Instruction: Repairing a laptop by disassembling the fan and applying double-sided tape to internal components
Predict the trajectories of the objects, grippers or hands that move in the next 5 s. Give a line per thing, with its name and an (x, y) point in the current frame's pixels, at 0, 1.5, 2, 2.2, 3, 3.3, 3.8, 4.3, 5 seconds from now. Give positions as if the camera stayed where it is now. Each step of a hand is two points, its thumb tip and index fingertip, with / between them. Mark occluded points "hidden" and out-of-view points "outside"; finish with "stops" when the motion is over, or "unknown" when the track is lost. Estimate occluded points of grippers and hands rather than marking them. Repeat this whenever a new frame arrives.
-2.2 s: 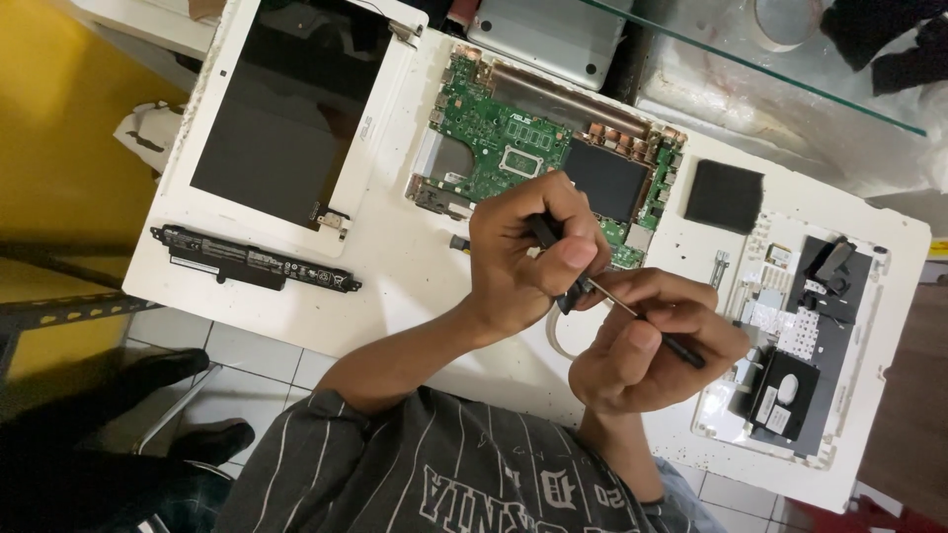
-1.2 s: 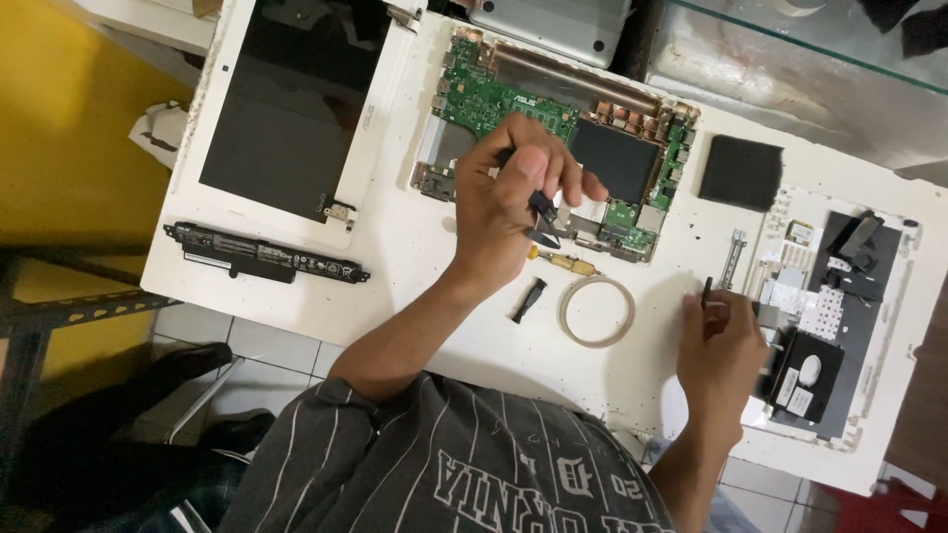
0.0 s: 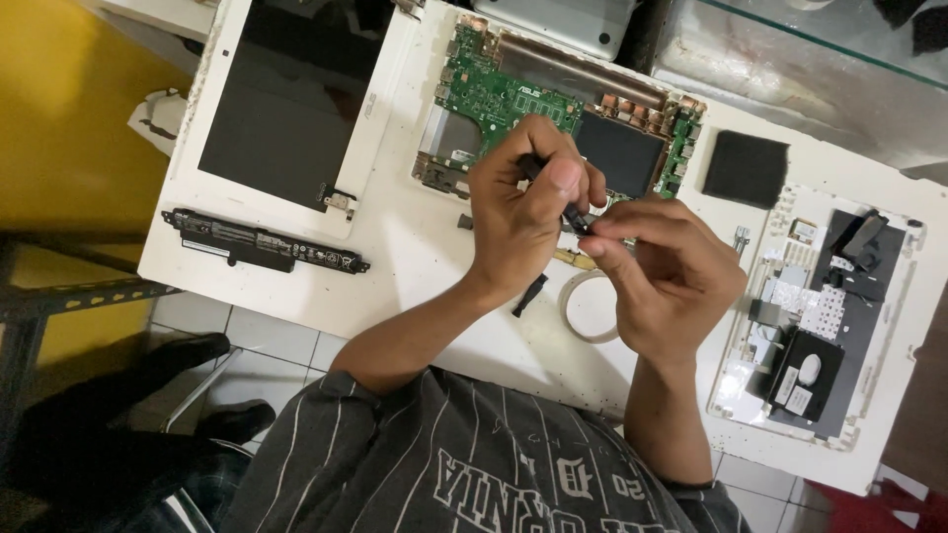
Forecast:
black laptop cooling fan: (557, 200) (584, 187) (572, 171) (569, 173) (570, 175) (571, 189) (578, 193) (576, 189) (583, 183)
left hand: (574, 161)/(567, 190) (609, 224)/(586, 141) (593, 215)/(561, 146) (594, 214)/(565, 150) (597, 216)/(563, 159) (604, 225)/(568, 178) (610, 230)/(573, 181) (610, 226)/(574, 173) (604, 221)/(571, 160)
right hand: (589, 232)/(604, 222) (626, 218)/(641, 205) (616, 212)/(620, 214) (613, 212)/(620, 215) (611, 216)/(617, 218) (616, 221)/(623, 217) (622, 227)/(632, 226) (626, 211)/(629, 214) (759, 246)/(755, 254)

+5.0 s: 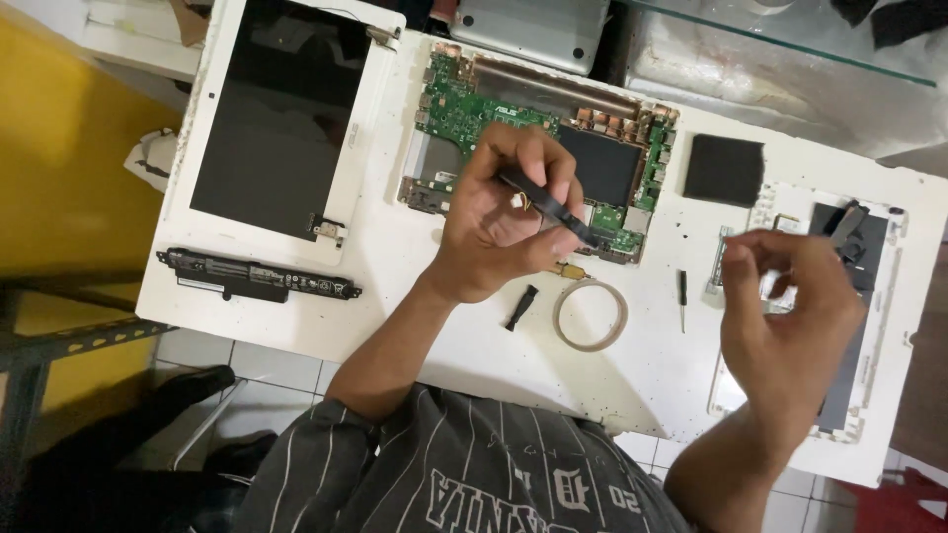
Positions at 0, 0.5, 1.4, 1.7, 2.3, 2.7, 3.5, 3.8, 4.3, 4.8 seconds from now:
black laptop cooling fan: (545, 204) (556, 197) (562, 226) (560, 224) (558, 224) (543, 221) (521, 221) (527, 219) (545, 224) (535, 211)
small black-handled screwdriver: (683, 298) (680, 294) (652, 236) (645, 228) (641, 230) (710, 243) (640, 237) (645, 226) (652, 207) (640, 189)
left hand: (569, 239)/(531, 184) (575, 227)/(546, 154) (582, 266)/(575, 193) (581, 270)/(573, 198) (583, 263)/(568, 191) (571, 259)/(548, 205) (559, 252)/(524, 211) (564, 251)/(529, 210) (556, 232)/(553, 219) (562, 241)/(534, 198)
right hand: (731, 249)/(729, 257) (679, 298)/(689, 311) (672, 227)/(653, 226) (658, 220)/(644, 222) (656, 222)/(643, 220) (713, 224)/(698, 232) (585, 242)/(590, 239) (586, 231)/(594, 238) (610, 219)/(616, 239) (661, 187)/(627, 211)

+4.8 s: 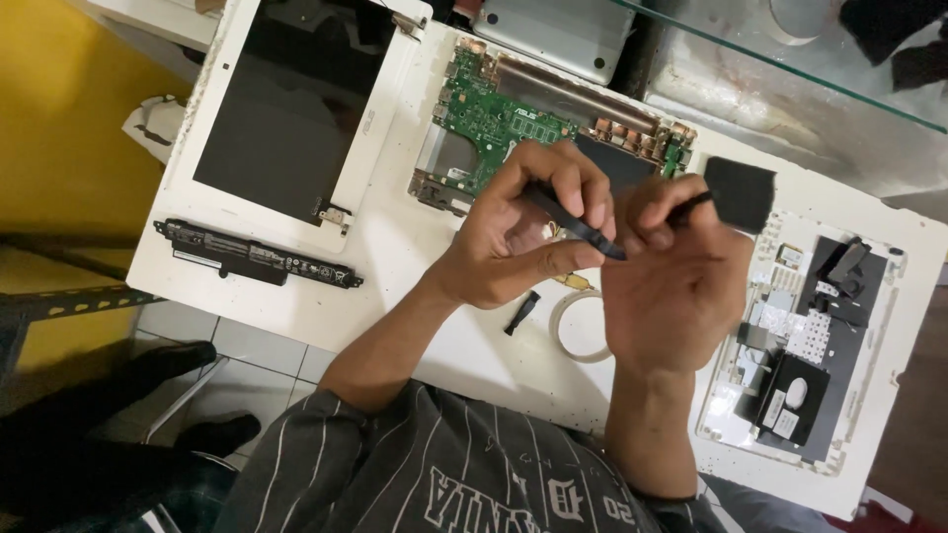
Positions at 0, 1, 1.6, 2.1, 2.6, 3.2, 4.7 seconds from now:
black laptop cooling fan: (572, 222) (570, 209) (561, 194) (557, 195) (560, 192) (559, 192) (582, 218)
small black-handled screwdriver: (680, 210) (712, 212) (676, 214) (667, 219) (671, 212) (655, 211) (663, 238)
left hand: (595, 255)/(573, 209) (593, 249)/(564, 184) (595, 228)/(565, 168) (595, 229)/(562, 169) (599, 227)/(561, 168) (595, 226)/(558, 172) (600, 262)/(585, 191)
right hand: (703, 210)/(664, 231) (753, 200)/(697, 219) (644, 213)/(634, 223) (663, 216)/(632, 219) (635, 214)/(630, 219) (638, 202)/(623, 220) (766, 219)/(690, 236)

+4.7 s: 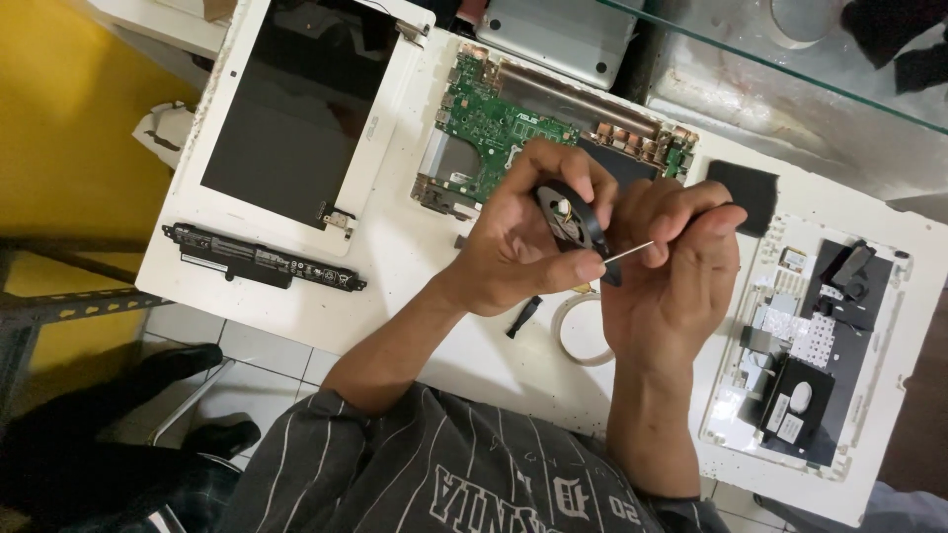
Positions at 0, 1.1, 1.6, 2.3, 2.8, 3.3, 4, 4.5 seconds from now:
black laptop cooling fan: (575, 224) (575, 217) (572, 219) (559, 212) (561, 207) (559, 210) (561, 222) (559, 219)
small black-handled screwdriver: (655, 243) (700, 227) (681, 229) (632, 233) (631, 222) (635, 232) (628, 238) (619, 236)
left hand: (593, 267)/(577, 198) (598, 251)/(582, 178) (597, 255)/(586, 181) (586, 253)/(566, 178) (590, 247)/(565, 174) (581, 248)/(555, 175) (585, 263)/(563, 189) (586, 260)/(562, 188)
right hand: (755, 224)/(681, 241) (779, 254)/(712, 233) (804, 232)/(732, 233) (736, 212)/(667, 219) (741, 201)/(669, 215) (746, 208)/(674, 221) (742, 205)/(668, 225) (735, 197)/(664, 222)

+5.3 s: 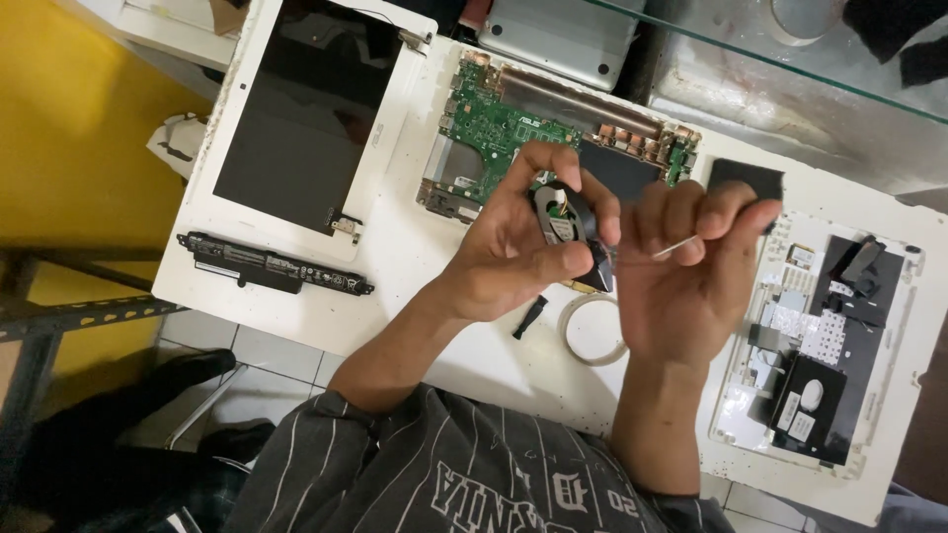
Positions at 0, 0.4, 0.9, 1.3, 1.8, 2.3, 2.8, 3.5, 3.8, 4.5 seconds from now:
black laptop cooling fan: (567, 225) (542, 161) (558, 132) (621, 125) (618, 146) (642, 178) (652, 172) (670, 176) (675, 176) (672, 199)
small black-handled screwdriver: (699, 235) (673, 287) (661, 313) (655, 297) (655, 297) (655, 297) hidden hidden hidden hidden
left hand: (585, 258)/(568, 188) (568, 180)/(545, 124) (531, 113)/(574, 99) (647, 87)/(653, 97) (613, 215)/(594, 116) (616, 254)/(630, 145) (644, 245)/(643, 150) (649, 209)/(669, 148) (686, 193)/(688, 175) (709, 265)/(684, 168)
right hand: (782, 212)/(712, 240) (704, 270)/(699, 322) (649, 312)/(667, 341) (687, 284)/(700, 286) (632, 274)/(695, 269) (680, 287)/(694, 264) (651, 279)/(687, 274) (655, 260)/(710, 281) (641, 298)/(690, 272) (665, 311)/(689, 294)

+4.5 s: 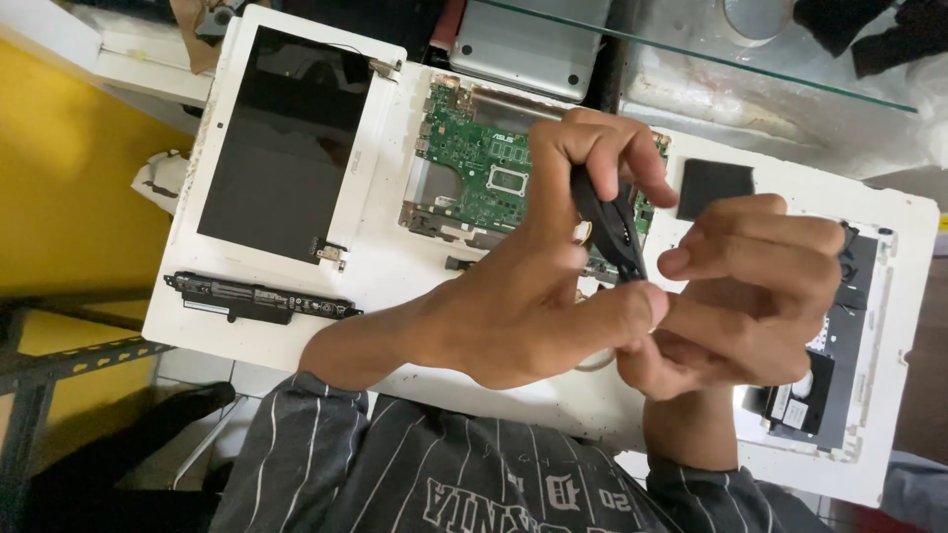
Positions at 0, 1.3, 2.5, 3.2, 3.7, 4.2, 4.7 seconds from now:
black laptop cooling fan: (607, 225) (721, 253) (684, 268) (674, 260) (676, 259) (666, 262) (574, 217)
small black-handled screwdriver: hidden (765, 321) (821, 287) (804, 276) (799, 295) (860, 312) (723, 330)
left hand: (644, 285)/(616, 195) (740, 327)/(756, 237) (687, 354)/(716, 241) (682, 347)/(702, 234) (681, 348)/(705, 232) (670, 344)/(699, 236) (592, 269)/(587, 196)
right hand: (626, 322)/(649, 304) (781, 318)/(782, 283) (913, 282)/(847, 264) (892, 270)/(826, 256) (891, 289)/(830, 274) outside/(890, 304) (712, 332)/(714, 321)

